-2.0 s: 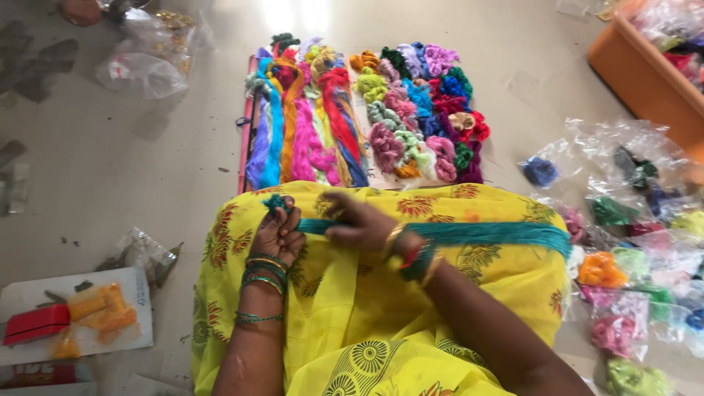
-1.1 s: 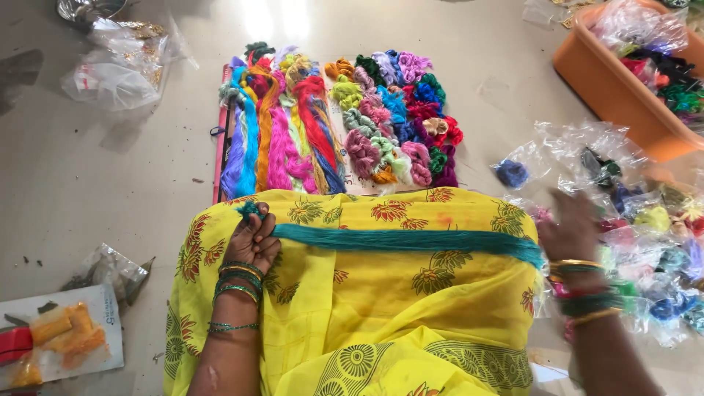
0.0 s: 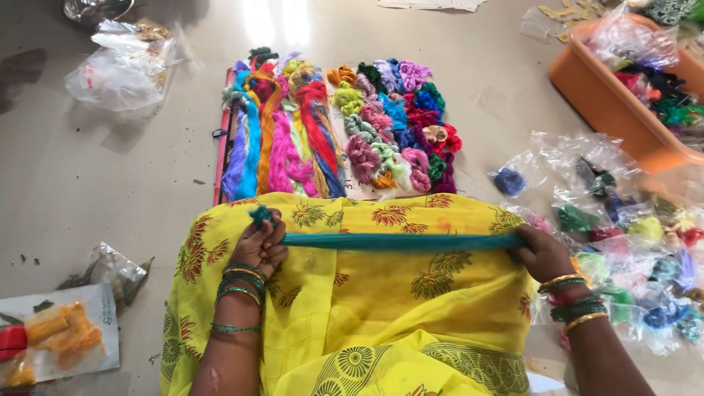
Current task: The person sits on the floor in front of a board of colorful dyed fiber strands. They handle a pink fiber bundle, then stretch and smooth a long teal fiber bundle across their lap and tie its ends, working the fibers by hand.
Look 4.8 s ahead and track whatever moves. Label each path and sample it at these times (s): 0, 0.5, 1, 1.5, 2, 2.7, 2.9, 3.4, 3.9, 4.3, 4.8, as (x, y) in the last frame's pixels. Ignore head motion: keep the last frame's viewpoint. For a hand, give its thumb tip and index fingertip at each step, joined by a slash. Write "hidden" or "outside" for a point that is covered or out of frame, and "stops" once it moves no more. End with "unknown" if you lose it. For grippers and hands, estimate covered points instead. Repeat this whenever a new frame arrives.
long teal fiber bundle: (398, 242) (391, 242) (410, 231) (399, 252) (405, 239) (413, 241) (410, 243) (380, 223) (405, 238) (400, 243) (396, 241)
right hand: (518, 252)/(511, 234) (506, 248)/(513, 238) (344, 224)/(332, 212) (556, 272)/(554, 261) (303, 241)/(288, 200) (564, 257)/(561, 244) (474, 221)/(468, 198) (401, 221)/(390, 214) (480, 250)/(477, 233) (487, 253)/(473, 250) (476, 240)/(491, 220)

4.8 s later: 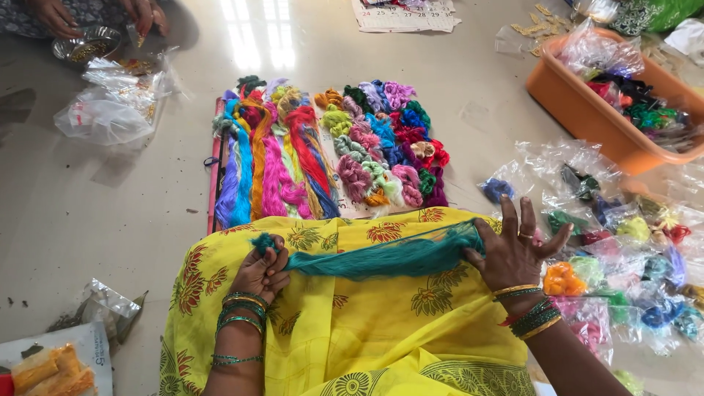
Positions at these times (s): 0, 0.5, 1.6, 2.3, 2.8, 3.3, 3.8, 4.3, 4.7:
long teal fiber bundle: (387, 259) (394, 263) (424, 263) (487, 257) (403, 257) (414, 265) (394, 255) (421, 265) (410, 262)
left hand: (267, 247)/(278, 248) (275, 251)/(285, 251) (347, 247)/(353, 246) (431, 265)/(431, 262) (280, 228)/(292, 225) (278, 248)/(289, 243) (269, 250)/(277, 242) (296, 248)/(300, 242) (317, 259)/(318, 263)
right hand: (466, 252)/(479, 232) (481, 253)/(494, 239) unknown

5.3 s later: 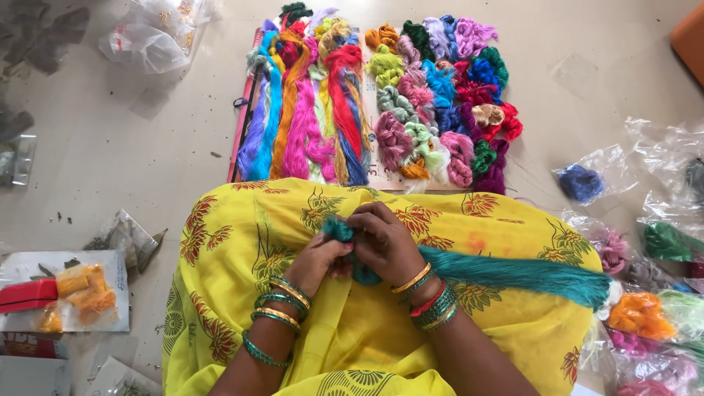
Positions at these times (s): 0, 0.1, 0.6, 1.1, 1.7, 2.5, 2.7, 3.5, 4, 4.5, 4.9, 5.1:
long teal fiber bundle: (462, 270) (461, 269) (464, 270) (468, 271) (461, 271) (463, 272) (463, 275) (477, 297) (413, 270) (446, 282) (474, 302) (434, 264)
left hand: (345, 244)/(350, 239) (346, 239)/(344, 224) (344, 238)/(341, 224) (336, 235)/(336, 228) (331, 234)/(336, 228) (321, 232)/(318, 222) (310, 230)/(310, 219) (331, 253)/(364, 267) (272, 214)/(288, 233) (281, 225)/(303, 254) (278, 235)/(305, 260) (274, 233)/(302, 258)
right hand: (359, 244)/(350, 222) (363, 240)/(356, 220) (362, 243)/(358, 226) (369, 239)/(358, 219) (361, 240)/(357, 226) (360, 242)/(340, 229) (355, 273)/(338, 230) (355, 270)/(352, 264) (446, 290)/(435, 266) (571, 303)/(581, 247) (374, 277)/(360, 241) (524, 277)/(513, 257)

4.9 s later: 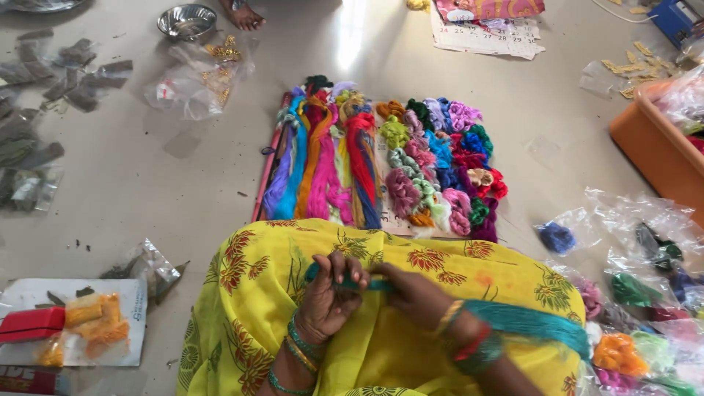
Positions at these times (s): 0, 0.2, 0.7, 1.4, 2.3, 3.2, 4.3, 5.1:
long teal fiber bundle: (473, 314) (435, 289) (436, 302) (455, 289) (431, 279) (435, 280) (424, 283) (421, 279)
left hand: (315, 254)/(335, 277) (311, 252)/(331, 276) (306, 247)/(322, 271) (298, 235)/(313, 261) (281, 235)/(299, 259) (253, 236)/(272, 262) stops
right hand: (385, 299)/(373, 268) (502, 306)/(492, 290) (480, 288)/(481, 249) (631, 331)/(624, 316) (563, 303)/(549, 290) (580, 330)/(586, 310) (602, 359)/(599, 352) (547, 311)/(552, 290)

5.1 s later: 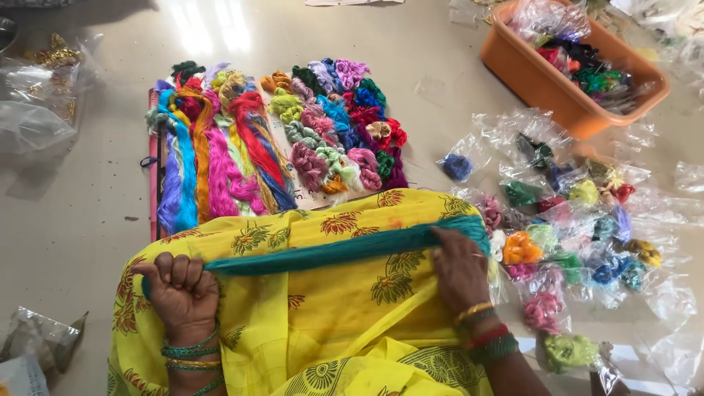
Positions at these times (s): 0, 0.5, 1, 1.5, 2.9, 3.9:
right hand: (454, 247)/(455, 227) (435, 250)/(434, 233) (449, 247)/(451, 231) (385, 273)/(381, 250) (479, 241)/(477, 232) (432, 234)/(427, 223)

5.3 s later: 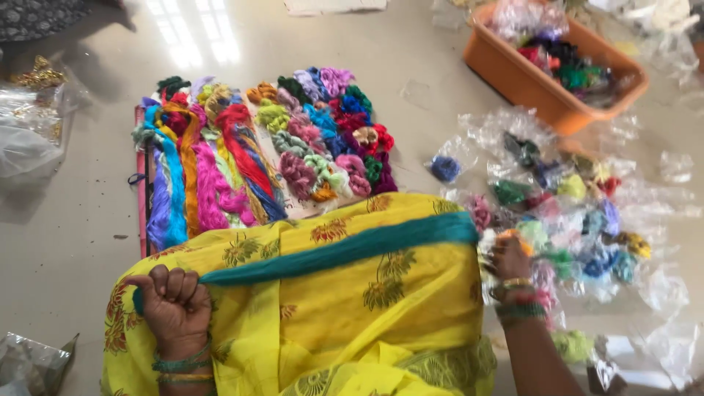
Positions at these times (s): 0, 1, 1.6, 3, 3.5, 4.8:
long teal fiber bundle: (336, 254) (332, 255) (339, 252) (338, 257) (336, 258) (350, 261)
left hand: (129, 276)/(164, 296) (136, 274)/(168, 292) (144, 273)/(175, 291) (146, 274)/(177, 291) (151, 271)/(180, 289) (179, 277)/(217, 301)
right hand: (500, 240)/(504, 233) (458, 232)/(456, 223) (474, 235)/(474, 227) (458, 256)/(454, 250) (478, 247)/(473, 240) (293, 310)/(292, 244)

